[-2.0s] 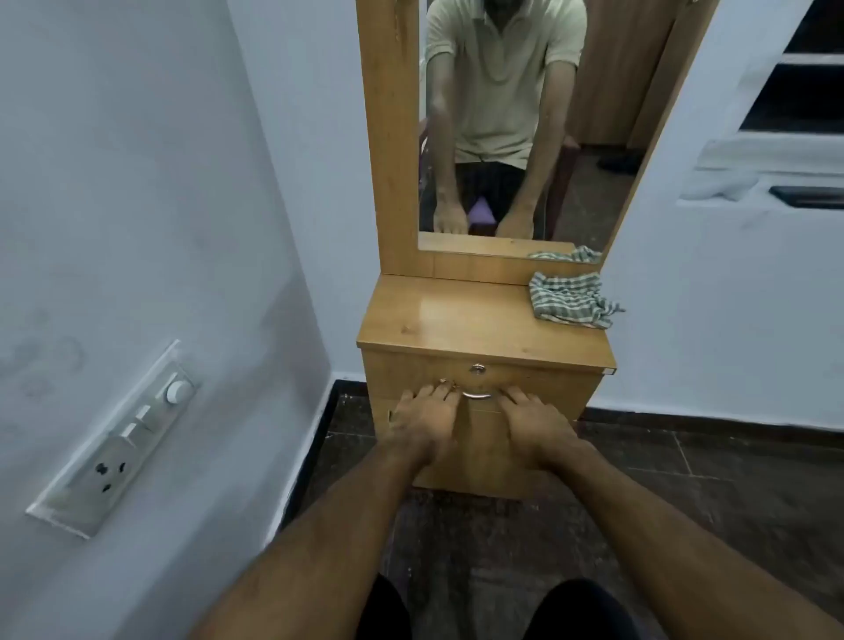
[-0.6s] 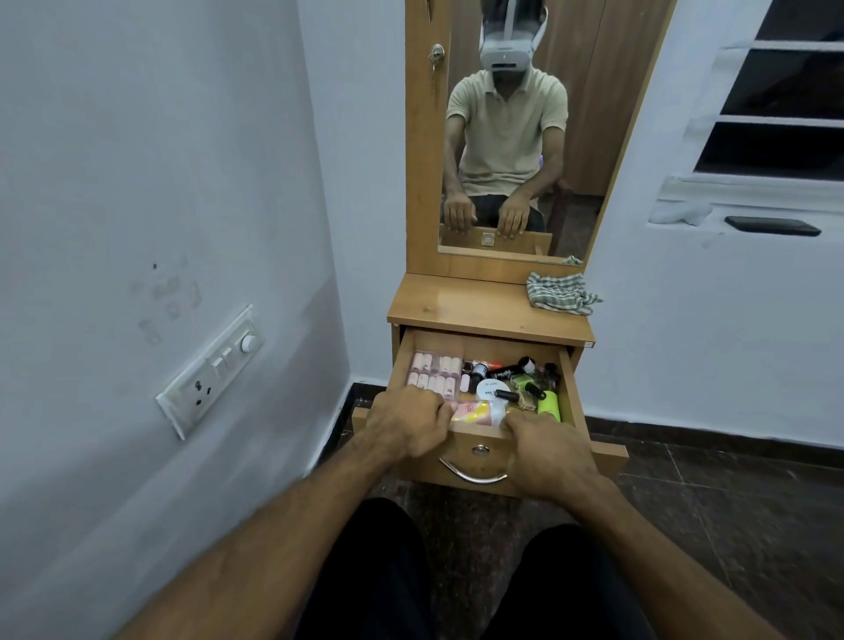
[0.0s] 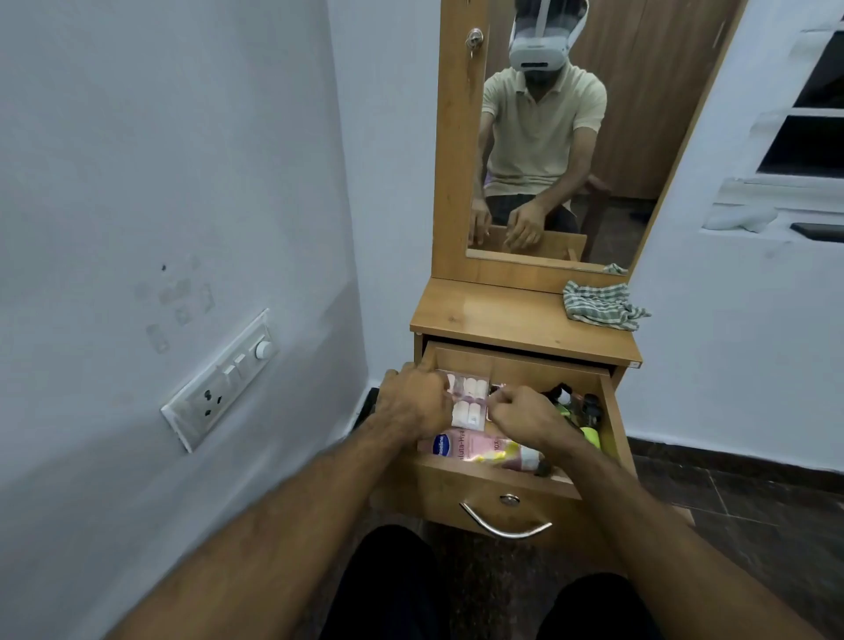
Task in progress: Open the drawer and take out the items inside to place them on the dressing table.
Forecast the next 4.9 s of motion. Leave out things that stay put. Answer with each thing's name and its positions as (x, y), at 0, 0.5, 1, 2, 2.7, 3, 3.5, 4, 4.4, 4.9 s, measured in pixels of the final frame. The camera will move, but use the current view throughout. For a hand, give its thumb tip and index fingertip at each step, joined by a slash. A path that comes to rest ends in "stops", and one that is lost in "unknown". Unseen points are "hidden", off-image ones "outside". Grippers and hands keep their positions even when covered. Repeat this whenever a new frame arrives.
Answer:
clear box of pink artificial nails: (462, 400) (456, 392) (461, 377) (448, 283) (436, 261) (422, 275) stops
pink Vaseline tube: (483, 449) (483, 449) (483, 449) (483, 449) (483, 449) (483, 449) (468, 442) (458, 284) (440, 268) (440, 269)
left hand: (454, 396)/(443, 384) (438, 398)/(435, 378) (436, 377)/(435, 363) (434, 318)/(430, 304) (419, 298)/(419, 294) (429, 316)/(413, 275) (411, 376)/(407, 358) (439, 325)/(437, 303) (432, 305)/(424, 275) (436, 332)/(431, 313)
right hand: (494, 412)/(487, 422) (468, 405)/(484, 413) (479, 389)/(482, 392) (477, 322)/(474, 313) (470, 324)/(464, 292) (467, 334)/(466, 312) (465, 444)/(463, 432) (459, 288)/(468, 276) (445, 276)/(452, 263) (489, 347)/(481, 345)

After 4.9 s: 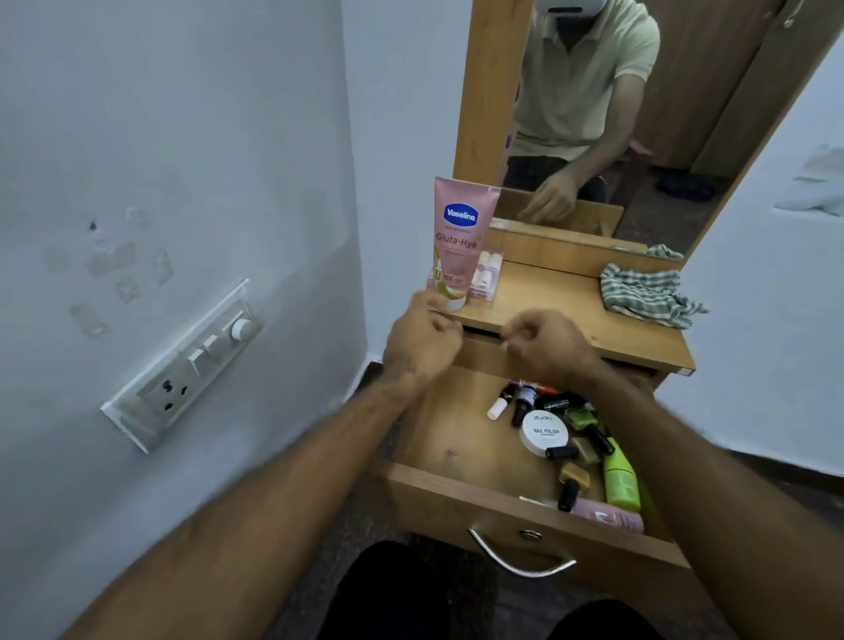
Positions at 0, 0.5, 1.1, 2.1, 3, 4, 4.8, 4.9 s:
dark nail polish with white cap: (501, 402) (504, 403) (541, 298) (525, 252) stops
small black bottle with white label: (524, 404) (524, 404) (524, 404) (524, 404) (521, 408) (535, 289) (525, 270) (525, 270)
left hand: (449, 319)/(444, 296) (501, 396)/(492, 355) (527, 321)/(526, 302) (507, 319)/(519, 308) (482, 371)/(513, 306) (477, 344)/(513, 305) (480, 363)/(512, 307) (484, 375)/(512, 312)
right hand: (510, 340)/(502, 337) (508, 402)/(497, 391) (539, 304)/(533, 292) (522, 258)/(532, 245) (532, 398)/(506, 389) (526, 296)/(537, 289) (539, 417)/(554, 401) (536, 443)/(546, 413)

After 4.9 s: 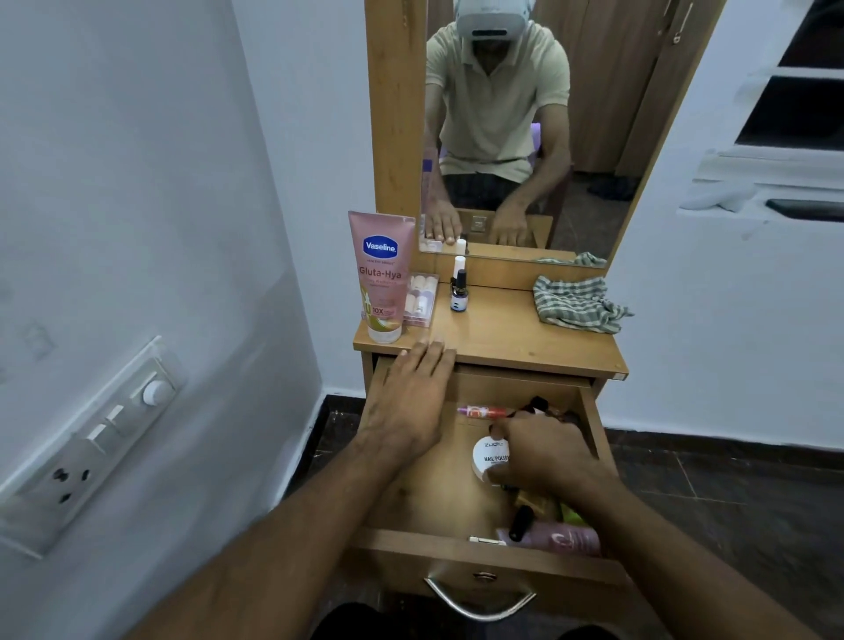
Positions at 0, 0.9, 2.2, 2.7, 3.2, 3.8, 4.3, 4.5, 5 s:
round white nail polish remover jar: (494, 458) (463, 333) (451, 322) stops
yellow nail polish with black cap: (527, 511) (527, 511) (503, 479) (509, 357) (499, 299) (495, 290) stops
green nail polish with black cap: (531, 440) (531, 440) (531, 440) (531, 440) (531, 440) (531, 440) (531, 440) (531, 440) (514, 448)
left hand: (430, 405)/(450, 338) (408, 407)/(424, 341) (444, 475)/(472, 453) (491, 373)/(495, 366) (485, 360)/(498, 335) (472, 397)/(496, 344) (474, 444)/(495, 421) (475, 455)/(496, 432) (497, 455)/(504, 423)
right hand: (487, 471)/(496, 436) (443, 343)/(467, 322) (498, 458)/(485, 460) (510, 363)/(508, 344) (501, 298)/(499, 282) (527, 363)/(528, 361) (531, 455)/(531, 440) (528, 459)/(528, 446) (521, 431)/(527, 431)

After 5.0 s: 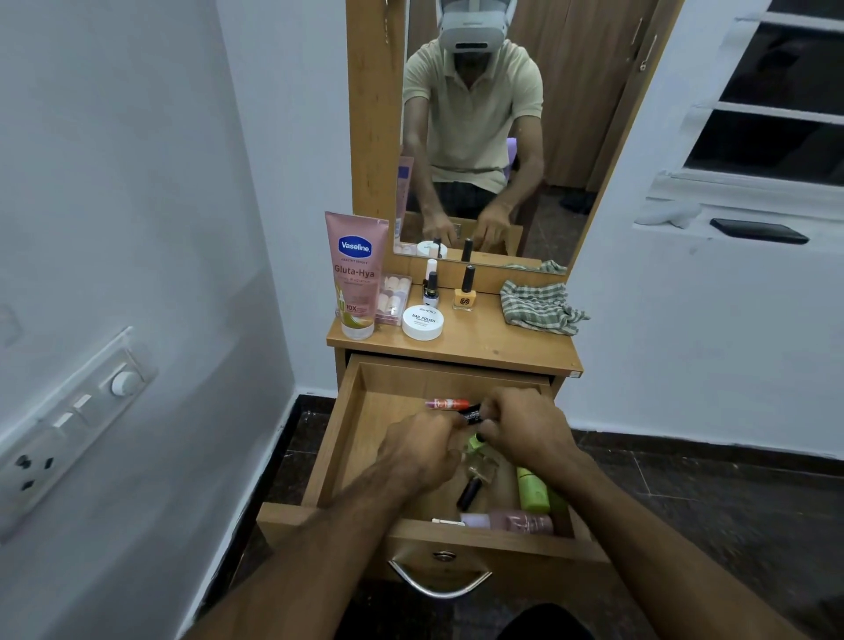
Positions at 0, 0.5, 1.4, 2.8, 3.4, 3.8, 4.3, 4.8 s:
green nail polish with black cap: (477, 439) (475, 374) (467, 306) (465, 303) (465, 303) (465, 303) (465, 303) hidden
clear beige nail polish with black cap: (479, 476) (479, 476) (479, 476) (476, 326) (473, 308) stops
lime green roll-on bottle: (531, 490) (531, 490) (531, 490) (531, 490) (531, 490) (508, 467) (477, 437) (469, 327)
left hand: (461, 447)/(469, 417) (463, 384)/(466, 373) (454, 384)/(463, 364) (460, 382)/(460, 345) (459, 392)/(463, 359) (469, 432)/(476, 411) (442, 429)/(453, 410) (446, 369)/(447, 333)
right hand: (485, 424)/(489, 423) (474, 391)/(478, 366) (479, 313)/(487, 299) (467, 326)/(472, 314) (489, 356)/(499, 353) (519, 458)/(518, 459) (471, 450)/(482, 418) (462, 340)/(472, 313)

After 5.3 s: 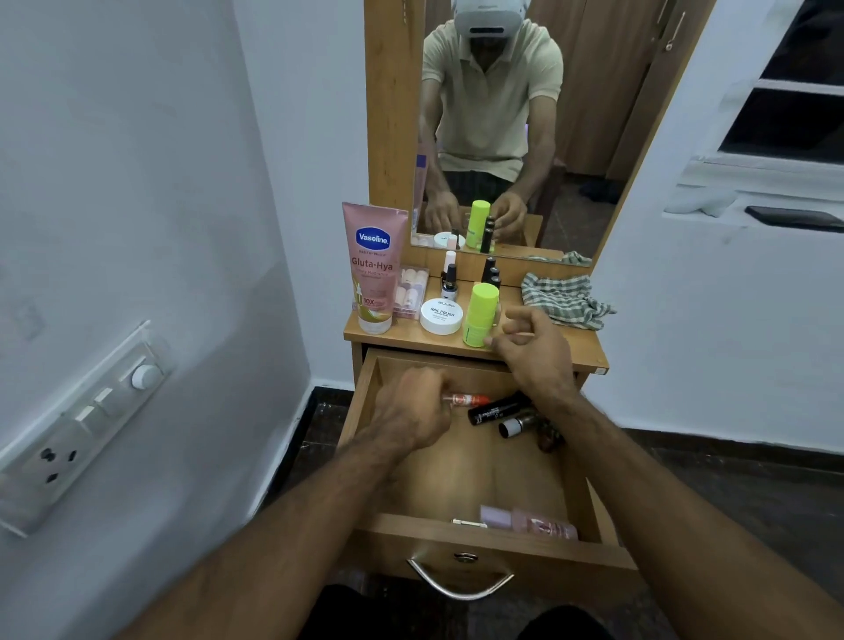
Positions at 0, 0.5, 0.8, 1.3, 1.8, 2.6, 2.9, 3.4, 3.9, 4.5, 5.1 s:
red and pink lip balm tube: (467, 400) (467, 400) (475, 406) (483, 387) (528, 349) (511, 315) stops
black cylindrical lipstick tube: (497, 409) (497, 409) (497, 409) (497, 409) (497, 409) (505, 409) (483, 413) (501, 394) (549, 374) (520, 330) (519, 326)
left hand: (445, 398)/(455, 385) (438, 427)/(458, 387) (452, 417)/(457, 404) (464, 377)/(478, 365) (483, 372)/(500, 335) (495, 429)/(481, 416) (472, 437)/(468, 426) (491, 416)/(502, 410) (541, 352)/(528, 386) (493, 426)/(490, 428) (523, 437)/(501, 428)
right hand: (485, 336)/(504, 314) (490, 411)/(488, 386) (501, 416)/(494, 391) (474, 403)/(480, 381) (517, 367)/(525, 358) (506, 340)/(523, 313) (534, 346)/(539, 320) (507, 410)/(506, 382) (540, 384)/(536, 354) (512, 340)/(527, 326) (542, 350)/(562, 342)

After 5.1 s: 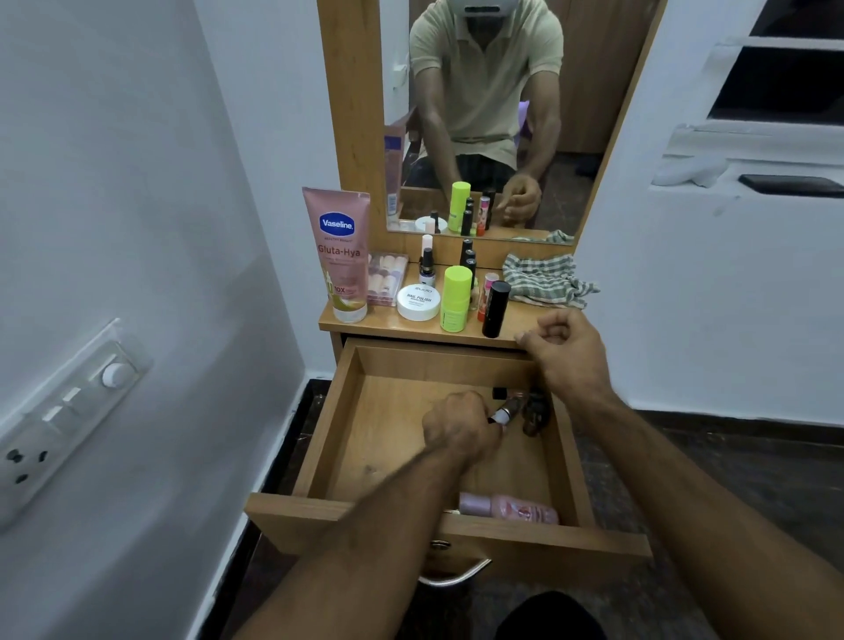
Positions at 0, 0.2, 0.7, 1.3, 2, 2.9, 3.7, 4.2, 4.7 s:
small glass vial with silver cap: (506, 412) (503, 410) (486, 374) (543, 327) (514, 305) stops
small brown glass vial with black cap: (533, 421) (533, 421) (533, 421) (533, 421) (533, 421) (533, 421) (517, 415) (510, 372) (521, 324)
left hand: (504, 421)/(483, 414) (498, 415)/(482, 411) (482, 371)/(487, 346) (485, 374)/(499, 357) (465, 388)/(485, 382) (505, 426)/(513, 413) (498, 441)/(507, 413) (523, 398)/(501, 381) (499, 393)/(488, 372)
right hand: (519, 333)/(539, 323) (523, 358)/(535, 357) (486, 401)/(489, 381) (532, 337)/(536, 327) (518, 315)/(508, 298) (533, 342)/(548, 344) (516, 421)/(519, 407) (504, 383)/(512, 355) (521, 326)/(527, 297)

